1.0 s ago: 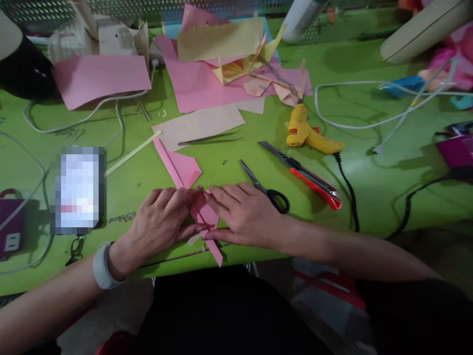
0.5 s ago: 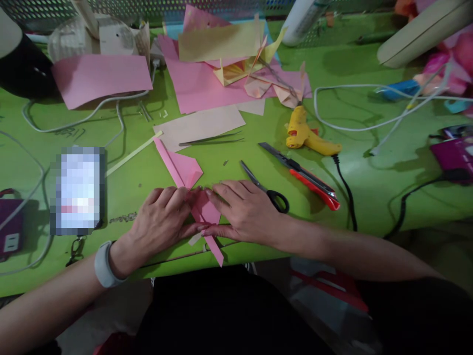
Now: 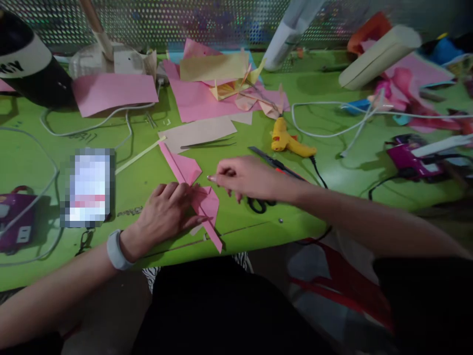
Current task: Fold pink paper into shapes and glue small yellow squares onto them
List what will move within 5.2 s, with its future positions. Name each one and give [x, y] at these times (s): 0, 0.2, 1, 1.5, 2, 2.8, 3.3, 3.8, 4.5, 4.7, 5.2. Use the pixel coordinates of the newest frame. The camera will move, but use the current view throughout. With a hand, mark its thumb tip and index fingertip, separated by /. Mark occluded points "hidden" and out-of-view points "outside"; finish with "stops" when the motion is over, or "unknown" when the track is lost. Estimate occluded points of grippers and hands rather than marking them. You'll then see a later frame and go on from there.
folded pink paper bow: [194, 194] [193, 195] [194, 192] [194, 194] [194, 193] [192, 194] [193, 193] [191, 190] [189, 197] [181, 197] [187, 179]
left hand: [207, 222]/[190, 203] [205, 220]/[188, 201] [206, 219]/[192, 195] [206, 188]/[183, 204] [206, 188]/[183, 200] [194, 190]/[181, 200] [198, 183]/[183, 200] [192, 185]/[181, 197] [177, 193]/[162, 203] [175, 181]/[167, 196] [199, 181]/[193, 189]
right hand: [207, 181]/[216, 188] [197, 189]/[209, 192] [204, 188]/[219, 191] [205, 194]/[215, 198] [202, 196]/[218, 197] [206, 193]/[216, 198] [199, 185]/[215, 190] [191, 176]/[211, 175] [191, 181]/[195, 177] [190, 179]/[199, 176] [230, 138]/[231, 150]

